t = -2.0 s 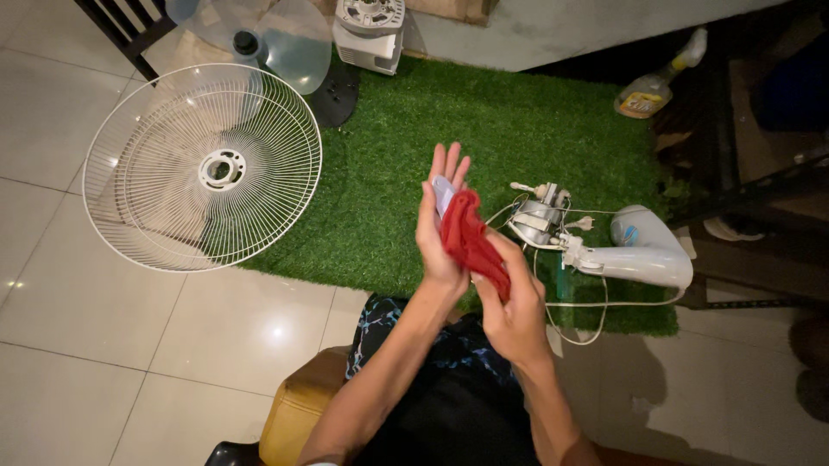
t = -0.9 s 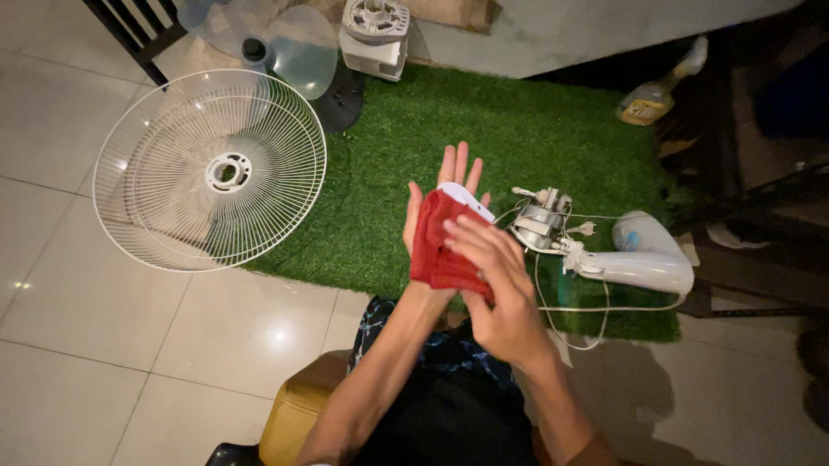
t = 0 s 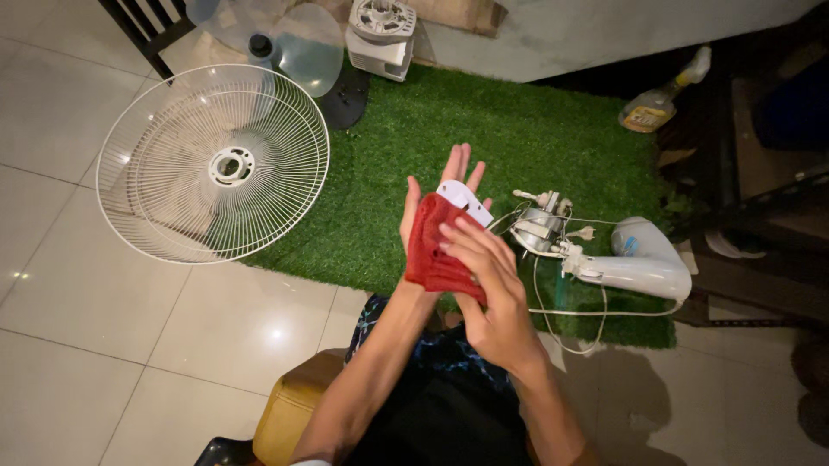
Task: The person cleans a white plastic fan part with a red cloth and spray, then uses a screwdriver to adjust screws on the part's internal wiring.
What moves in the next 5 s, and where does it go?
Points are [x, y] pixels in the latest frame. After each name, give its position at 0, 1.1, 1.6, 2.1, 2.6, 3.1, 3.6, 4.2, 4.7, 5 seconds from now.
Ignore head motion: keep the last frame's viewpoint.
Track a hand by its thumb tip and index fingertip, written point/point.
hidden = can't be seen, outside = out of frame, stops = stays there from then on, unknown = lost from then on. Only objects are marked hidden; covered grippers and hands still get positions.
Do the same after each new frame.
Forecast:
red cloth: [440, 249] [461, 241] [453, 198] [476, 252] [458, 227] [538, 211] [452, 220] [537, 201] [445, 250] [465, 271]
white slotted plastic cover plate: [462, 203] [440, 197] [442, 239] [432, 195] [431, 184] [460, 210] [455, 210] [449, 212] [419, 203] [414, 203]
left hand: [407, 173]/[462, 141] [407, 168]/[435, 135] [403, 169]/[439, 137] [386, 159]/[424, 123] [389, 161]/[421, 119] [402, 167]/[462, 122] [398, 177]/[439, 128] [397, 171]/[438, 125] [386, 173]/[416, 126] [375, 164]/[408, 123]
right hand: [463, 279]/[450, 247] [481, 271]/[483, 223] [472, 232]/[461, 190] [496, 278]/[489, 237] [464, 261]/[470, 221] [539, 245]/[559, 196] [465, 255]/[461, 215] [541, 238]/[560, 195] [456, 289]/[461, 249] [492, 283]/[488, 235]

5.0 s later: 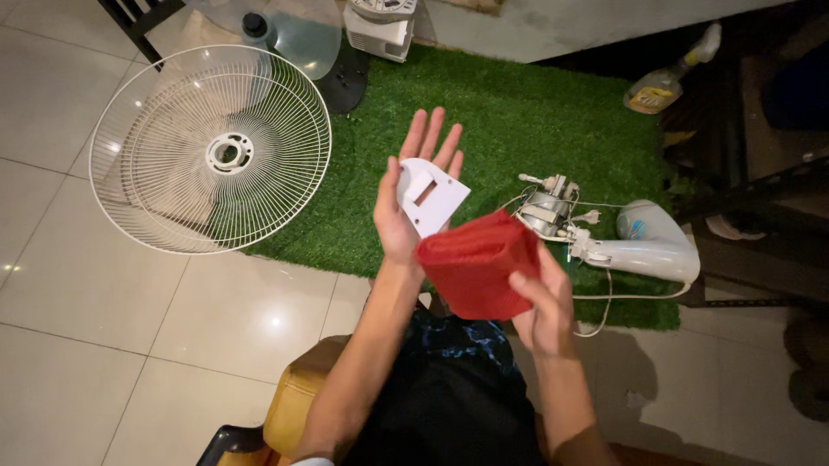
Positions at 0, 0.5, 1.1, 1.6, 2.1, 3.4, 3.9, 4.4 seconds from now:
red cloth: [479, 265] [454, 181] [432, 201] stops
white slotted plastic cover plate: [429, 195] [353, 207] [341, 215] [388, 213] [469, 222] [704, 303] [687, 273] [647, 220]
white fan body with motor and cord: [644, 249] [644, 249] [644, 249] [644, 249] [644, 249] [641, 247] [647, 200] [595, 191]
left hand: [390, 156]/[423, 112] [302, 177]/[328, 136] [297, 190]/[320, 157] [351, 181]/[377, 152] [442, 190]/[456, 163] [648, 284]/[685, 232] [630, 238]/[653, 178] [546, 242]/[539, 177]
right hand: [509, 278]/[503, 229] [477, 182]/[470, 174] [450, 199]/[460, 194] [462, 194]/[450, 188] [487, 221]/[480, 216] [721, 313]/[721, 300] [708, 285]/[708, 270] [667, 227]/[662, 209]

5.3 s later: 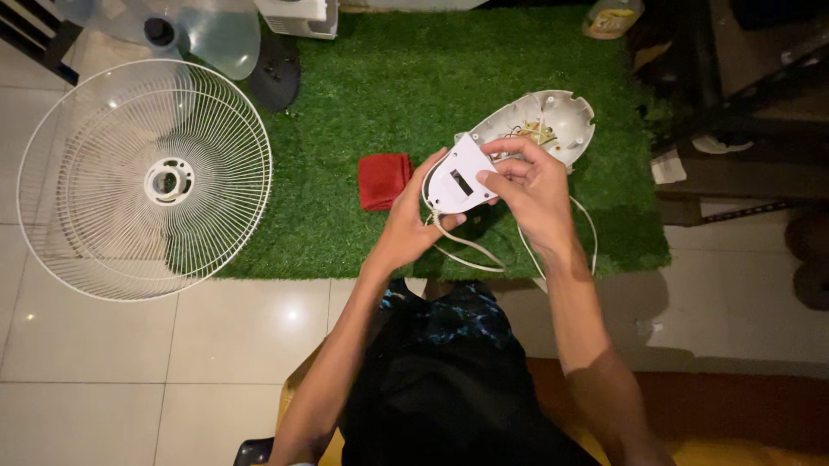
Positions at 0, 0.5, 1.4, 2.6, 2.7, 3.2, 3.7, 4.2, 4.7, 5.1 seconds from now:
white slotted plastic cover plate: [461, 179] [461, 180] [454, 183] [440, 183] [439, 182] [438, 179] [456, 171] [472, 164] [476, 183] [471, 184]
white fan body with motor and cord: [516, 142] [514, 144] [510, 150] [497, 147] [495, 146] [492, 142] [507, 139] [515, 142] stops
left hand: [464, 220]/[443, 151] [466, 220]/[443, 151] [462, 225]/[440, 153] [438, 195]/[431, 155] [435, 196]/[429, 154] [435, 194]/[423, 148] [452, 186]/[441, 139] [428, 168]/[451, 140] stops
right hand: [479, 176]/[484, 150] [474, 181]/[478, 165] [464, 196]/[463, 168] [465, 199]/[448, 168] [464, 199]/[446, 167] [467, 186]/[459, 162] [472, 191]/[480, 171] [487, 176]/[491, 151] [505, 184]/[495, 179] [501, 190]/[489, 178]

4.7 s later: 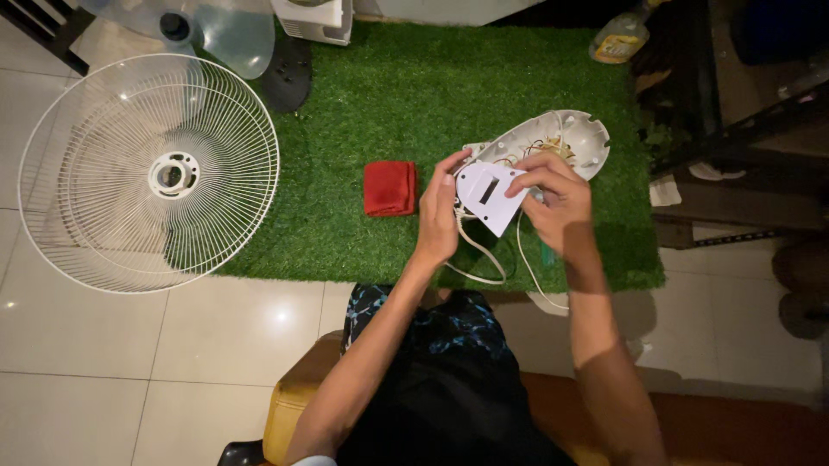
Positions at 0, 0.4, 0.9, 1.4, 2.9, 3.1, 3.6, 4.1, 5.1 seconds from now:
white slotted plastic cover plate: [490, 193] [486, 194] [488, 185] [473, 186] [473, 190] [472, 190] [468, 193] [465, 193] [458, 194]
left hand: [445, 175]/[468, 154] [443, 175]/[465, 154] [439, 172]/[466, 155] [432, 174]/[461, 156] [448, 188]/[460, 164] [448, 188]/[460, 165] [450, 191]/[459, 166] [445, 189]/[455, 158] [457, 209]/[440, 147]
right hand: [518, 194]/[509, 189] [515, 200]/[504, 188] [505, 165]/[510, 141] [488, 166]/[493, 151] [496, 160]/[490, 153] [494, 177]/[486, 159] [488, 195]/[480, 166] [480, 195]/[474, 162] [478, 193]/[470, 165]

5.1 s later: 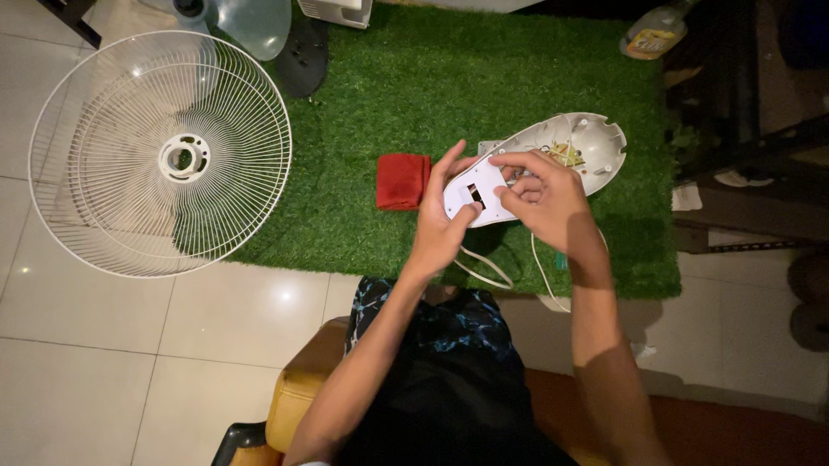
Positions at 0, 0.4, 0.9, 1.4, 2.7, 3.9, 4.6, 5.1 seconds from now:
white slotted plastic cover plate: [477, 194] [492, 189] [506, 195] [500, 185] [493, 185] [476, 185] [484, 185] [480, 192]
left hand: [475, 210]/[461, 144] [455, 178]/[467, 147] [449, 178]/[471, 154] [455, 180]/[476, 162] [457, 187]/[467, 201] [430, 195]/[443, 154] [440, 195]/[453, 148] [464, 209]/[460, 158]
right hand: [497, 194]/[491, 165] [506, 191]/[506, 152] [521, 204]/[535, 202] [521, 190]/[524, 194] [512, 190]/[518, 196] [496, 179]/[494, 141] [506, 184]/[500, 153] [491, 187]/[490, 160]

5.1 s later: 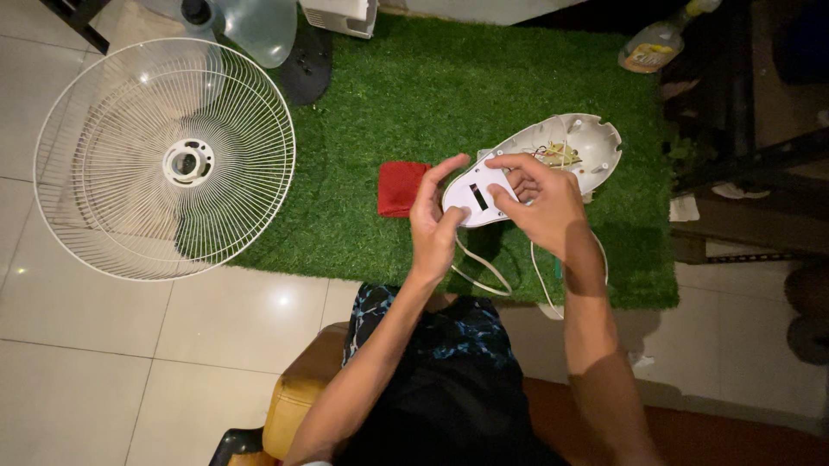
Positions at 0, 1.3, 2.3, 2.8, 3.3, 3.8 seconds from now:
white slotted plastic cover plate: [479, 195] [476, 194] [485, 190] [515, 167] [525, 156] [500, 156]
white fan body with motor and cord: [541, 160] [540, 158] [539, 150] [553, 134] [558, 128] [531, 126]
left hand: [463, 212]/[460, 161] [471, 209]/[456, 150] [489, 197]/[482, 144] [509, 176]/[500, 119] [519, 168]/[514, 122] [488, 167]/[493, 110]
right hand: [490, 191]/[489, 164] [502, 178]/[496, 172] [505, 177]/[492, 179] [556, 159]/[535, 169] [294, 173]/[293, 162] [374, 293]/[378, 311]

